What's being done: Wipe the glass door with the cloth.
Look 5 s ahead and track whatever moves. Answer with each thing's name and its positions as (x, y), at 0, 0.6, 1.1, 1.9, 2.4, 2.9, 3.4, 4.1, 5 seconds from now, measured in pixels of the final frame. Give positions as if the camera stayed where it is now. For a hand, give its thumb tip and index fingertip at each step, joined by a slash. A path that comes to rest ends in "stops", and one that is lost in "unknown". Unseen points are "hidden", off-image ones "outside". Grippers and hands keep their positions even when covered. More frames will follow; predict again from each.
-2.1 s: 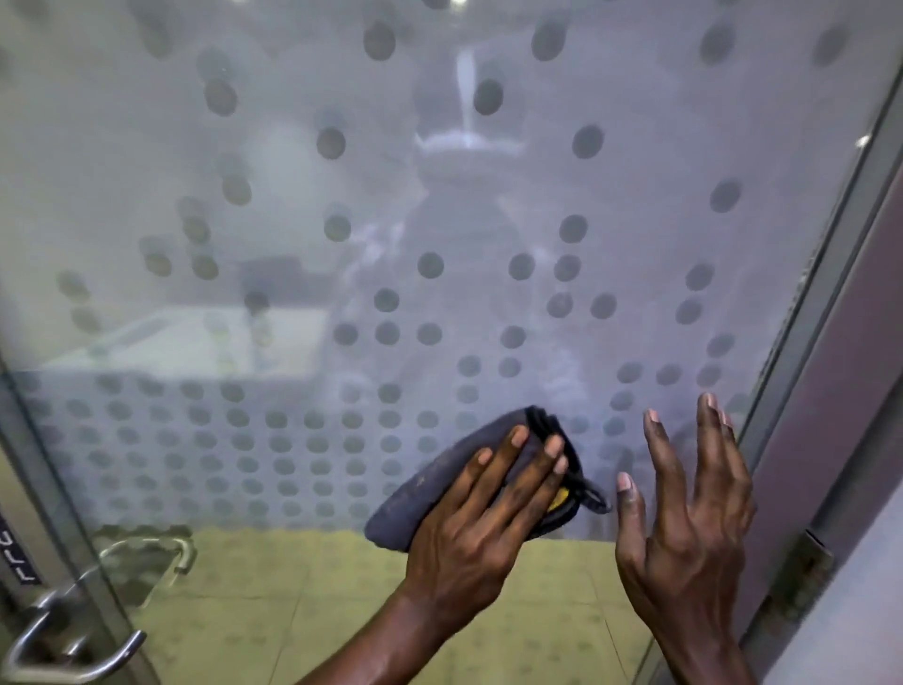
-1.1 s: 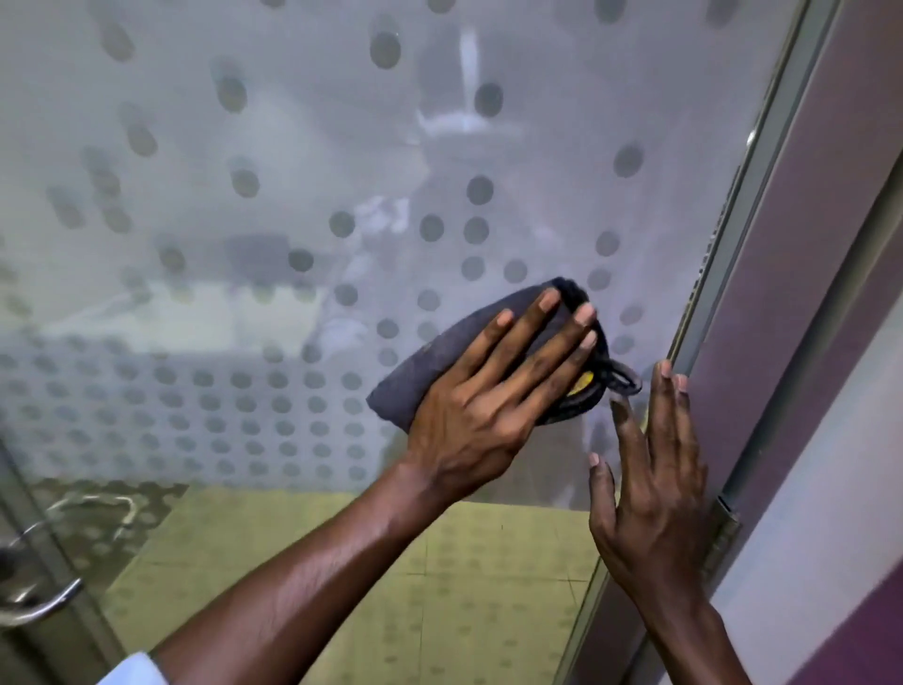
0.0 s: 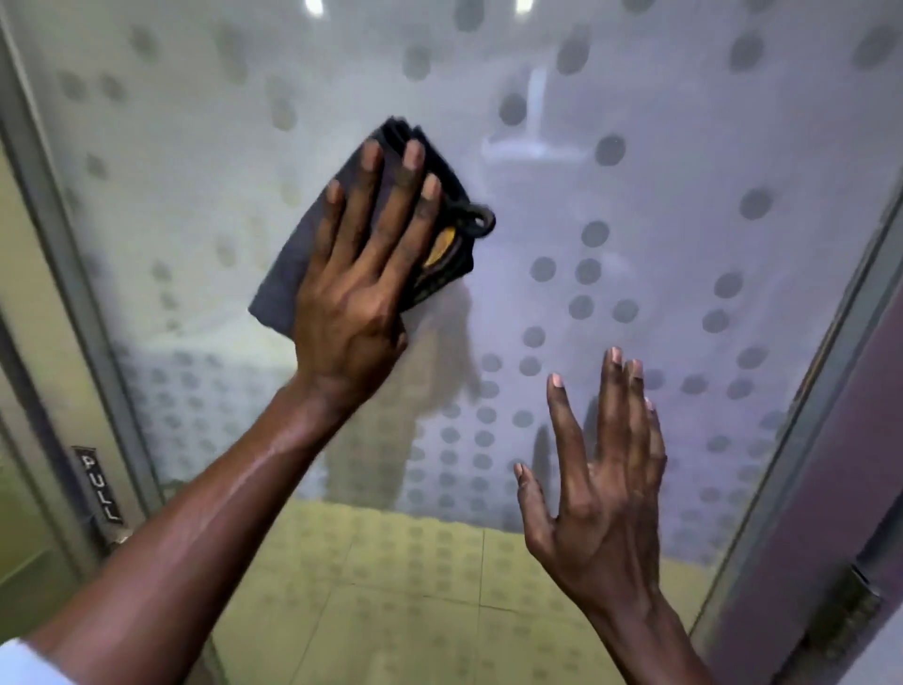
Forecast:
grey and yellow cleaning cloth: (370, 233) (231, 239) (214, 380) (157, 337) (187, 177) (321, 257) (403, 370) (280, 132) (142, 78)
left hand: (354, 273)/(404, 183) (228, 261)/(254, 191) (205, 417)/(232, 334) (170, 379)/(160, 281) (208, 215)/(182, 91) (331, 304)/(348, 181) (423, 381)/(469, 327) (284, 188)/(289, 43) (173, 122)/outside
right hand: (534, 461)/(571, 377) (475, 439)/(527, 369) (381, 435)/(417, 360) (332, 390)/(379, 317) (363, 402)/(413, 327) (481, 418)/(557, 347) (490, 440)/(558, 372) (517, 434)/(565, 362) (352, 397)/(402, 320)

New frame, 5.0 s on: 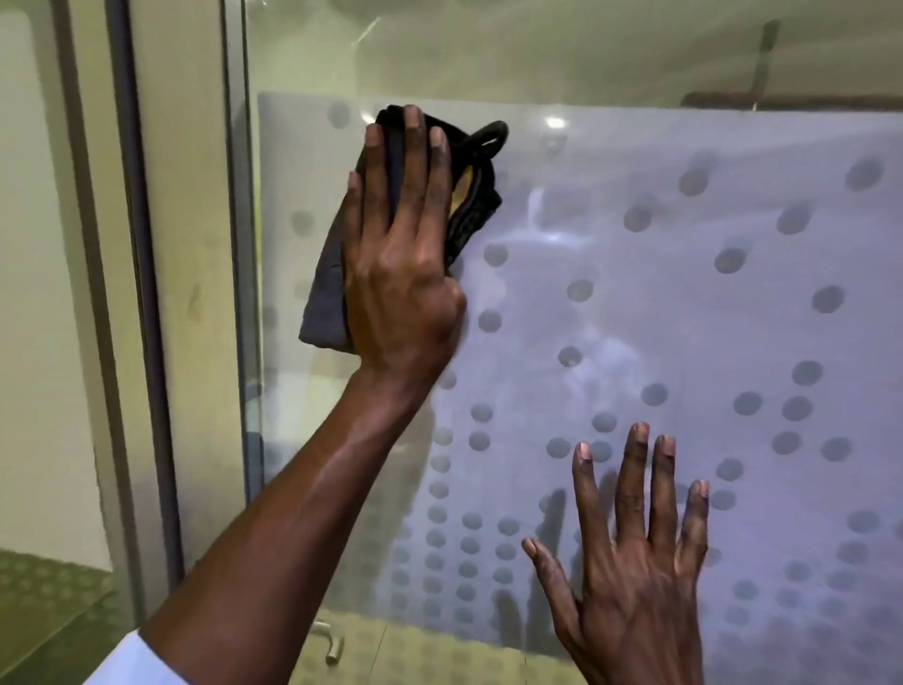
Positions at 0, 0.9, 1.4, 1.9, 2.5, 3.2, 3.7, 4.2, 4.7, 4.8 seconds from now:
grey and yellow cleaning cloth: (399, 229) (365, 482) (425, 288) (509, 449) (642, 448) (700, 259) (663, 589) (700, 316) (815, 545) (746, 623)
left hand: (412, 263)/(421, 141) (377, 529)/(372, 433) (437, 340)/(440, 211) (501, 488)/(543, 379) (651, 468)/(708, 404) (698, 293)/(787, 187) (685, 596)/(726, 550) (700, 370)/(737, 231) (865, 570)/outside (790, 646)/(836, 604)
right hand: (540, 533)/(594, 450) (562, 548)/(601, 458) (576, 539)/(602, 456) (694, 559)/(763, 486) (762, 591)/(832, 501) (782, 606)/(846, 509) (877, 612)/outside outside outside outside

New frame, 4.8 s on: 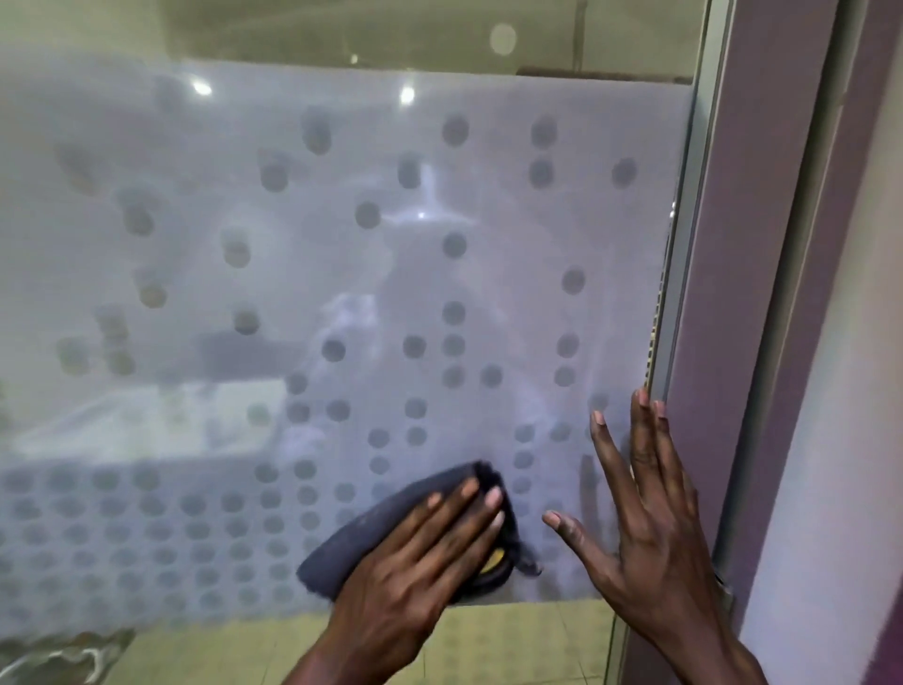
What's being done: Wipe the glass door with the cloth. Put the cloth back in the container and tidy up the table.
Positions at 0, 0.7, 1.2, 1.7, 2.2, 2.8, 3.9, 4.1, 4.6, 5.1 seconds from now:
grey and yellow cleaning cloth: (416, 540) (501, 208) (485, 515) (494, 317) (574, 347) (486, 581) outside outside outside hidden
left hand: (447, 549)/(490, 506) (504, 240)/(585, 151) (518, 530)/(569, 491) (492, 375)/(517, 260) (606, 360)/(665, 331) (522, 596)/(571, 570) outside outside unknown
right hand: (554, 508)/(605, 414) (568, 506)/(624, 417) (612, 525)/(657, 441) (623, 530)/(659, 439) (629, 530)/(656, 453) (635, 538)/(668, 451) outside outside outside outside

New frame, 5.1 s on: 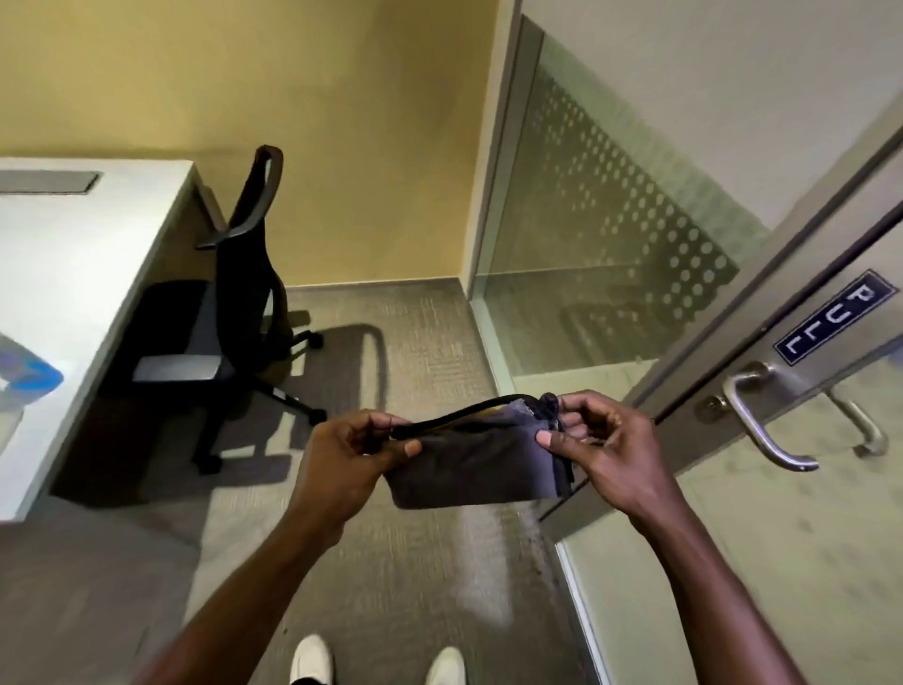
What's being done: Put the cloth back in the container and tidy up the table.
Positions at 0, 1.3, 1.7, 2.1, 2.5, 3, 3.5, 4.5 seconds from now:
grey and yellow cleaning cloth: (477, 455) (28, 437) outside outside outside outside stops
spray bottle with blue trigger: (24, 373) (24, 373) (24, 373) (24, 373) (24, 373) (24, 373) (24, 373) outside
left hand: (412, 450)/(408, 432) outside outside outside outside outside outside outside
right hand: (539, 440)/(545, 414) (58, 413)/(78, 379) outside/(5, 361) outside outside outside outside outside

